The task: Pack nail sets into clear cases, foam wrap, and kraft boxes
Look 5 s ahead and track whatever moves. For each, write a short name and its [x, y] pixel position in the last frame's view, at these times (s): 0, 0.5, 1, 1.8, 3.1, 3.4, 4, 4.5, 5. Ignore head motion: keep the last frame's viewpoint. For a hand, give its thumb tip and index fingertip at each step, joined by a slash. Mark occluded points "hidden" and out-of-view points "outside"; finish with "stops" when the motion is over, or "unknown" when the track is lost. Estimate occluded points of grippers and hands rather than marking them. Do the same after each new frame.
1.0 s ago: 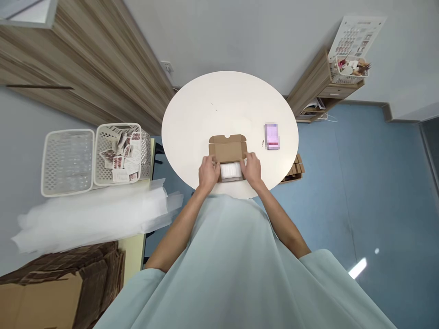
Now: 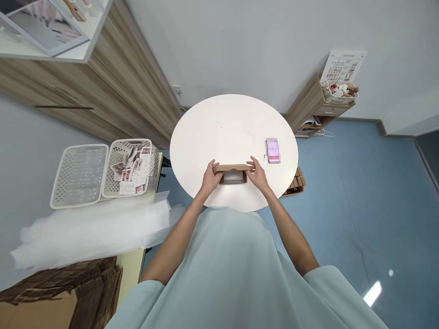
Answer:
small kraft mailer box: [233, 173] [233, 176] [233, 181] [233, 181] [232, 185] [232, 184] [232, 184] [230, 183] [236, 193]
left hand: [222, 172]/[216, 158] [219, 187]/[219, 176] [218, 195]/[222, 188] [219, 192]/[218, 182] [218, 182]/[218, 185] [219, 183]/[217, 180] [220, 184]/[218, 182] [222, 184]/[217, 181] [226, 196]/[222, 196]
right hand: [247, 169]/[250, 155] [249, 186]/[248, 174] [247, 195]/[245, 190] [247, 193]/[245, 188] [246, 181]/[245, 185] [245, 181]/[246, 178] [244, 180]/[244, 179] [240, 179]/[243, 178] [249, 196]/[249, 192]

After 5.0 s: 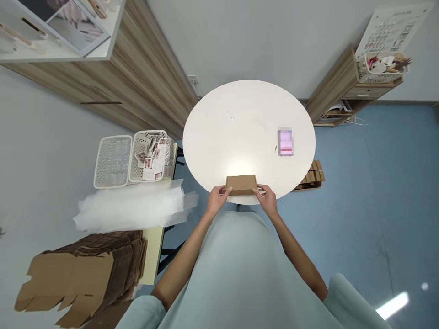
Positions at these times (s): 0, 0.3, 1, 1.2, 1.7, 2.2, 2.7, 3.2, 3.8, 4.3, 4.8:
small kraft mailer box: [241, 185] [243, 188] [283, 222] [297, 225] [334, 201] [338, 186] [325, 178] [323, 191] [308, 186] [301, 186] [301, 186]
left hand: [231, 188]/[228, 187] [233, 195]/[231, 192] [271, 232]/[266, 220] [287, 234]/[279, 224] [325, 208]/[317, 206] unknown
right hand: [254, 189]/[255, 185] [257, 194]/[256, 190] [301, 236]/[299, 227] [315, 240]/[313, 233] [354, 210]/[351, 208] [353, 193]/[351, 193] [337, 181]/[337, 183] [333, 192]/[330, 197] [313, 186]/[313, 188] [304, 185]/[305, 187] [322, 188]/[323, 190]

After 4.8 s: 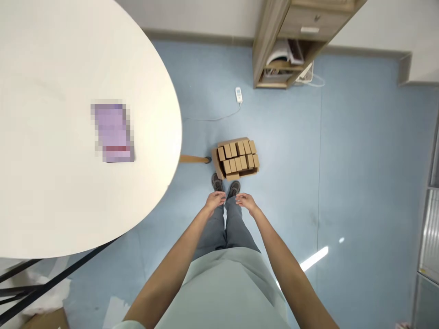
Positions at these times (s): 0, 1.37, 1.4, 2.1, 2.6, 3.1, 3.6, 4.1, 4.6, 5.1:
right hand: [234, 196]/[237, 196] outside outside unknown

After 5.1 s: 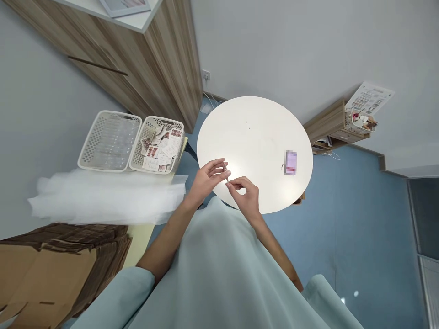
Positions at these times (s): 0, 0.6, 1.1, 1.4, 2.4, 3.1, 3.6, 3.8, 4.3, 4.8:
card of reddish press-on nails: [227, 175] [224, 178] [225, 182] [227, 180] [222, 176] [226, 179] [228, 179] [229, 181] [233, 184] [235, 180]
left hand: [232, 172]/[226, 160] [217, 170]/[217, 167] [216, 177]/[216, 174] [218, 185]/[218, 184] [226, 187]/[220, 170] [218, 181]/[217, 184] [222, 176]/[221, 180] [224, 175]/[222, 176] [231, 179]/[227, 179] [228, 186]/[226, 185]
right hand: [229, 184]/[228, 186] [229, 186]/[231, 189] [232, 177]/[232, 181] [235, 175]/[235, 180] [227, 175]/[229, 178] [236, 176]/[237, 180] [238, 184]/[236, 183] [239, 187]/[239, 187] [242, 180]/[242, 179] [245, 175]/[244, 179]

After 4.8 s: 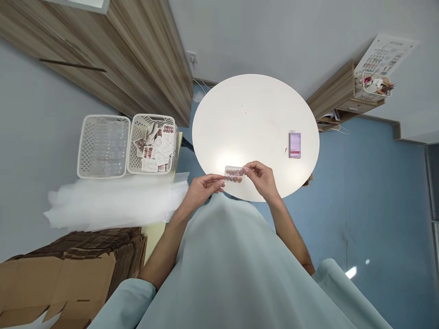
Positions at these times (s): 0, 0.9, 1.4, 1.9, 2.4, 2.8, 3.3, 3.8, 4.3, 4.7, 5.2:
card of reddish press-on nails: [234, 174] [235, 174] [240, 177] [242, 178] [222, 180] [219, 176] hidden hidden hidden hidden [219, 178]
left hand: [227, 181]/[225, 179] [230, 168]/[231, 158] [247, 171]/[240, 162] [244, 176]/[235, 172] [219, 178]/[216, 176] [208, 179]/[208, 174] [149, 177]/[150, 170] [114, 169]/[101, 163] [119, 162]/[99, 161] [115, 162]/[91, 160] [151, 167]/[119, 144]
right hand: [244, 167]/[243, 171] [244, 185]/[244, 182] [250, 183]/[249, 182] [254, 179]/[252, 182] [230, 175]/[231, 179] [226, 176]/[226, 176] [188, 175]/[192, 174] [146, 175]/[153, 173] [154, 177]/[159, 176] [159, 178]/[163, 176] [177, 173]/[181, 170]

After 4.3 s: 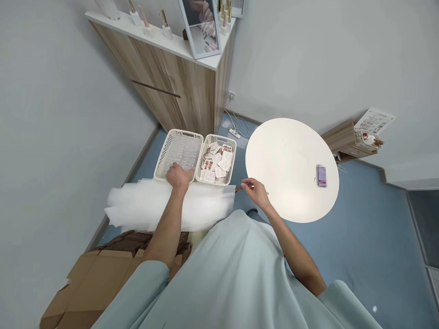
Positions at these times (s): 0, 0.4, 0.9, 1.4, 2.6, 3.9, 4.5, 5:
clear hinged plastic case: hidden hidden [247, 169] [310, 187] [308, 198] [291, 197] [263, 198] [264, 196]
left hand: [193, 169]/[177, 165] [192, 168]/[175, 164] [247, 175]/[230, 155] [309, 196]/[295, 170] [317, 205]/[304, 186] [291, 200]/[281, 184] [264, 202]/[257, 194] [266, 201]/[258, 192]
right hand: [243, 184]/[241, 183] [247, 184]/[245, 184] [270, 182]/[266, 180] [316, 195]/[313, 186] [309, 209]/[304, 190] [300, 190]/[291, 196] [267, 195]/[268, 188] [270, 194]/[270, 190]

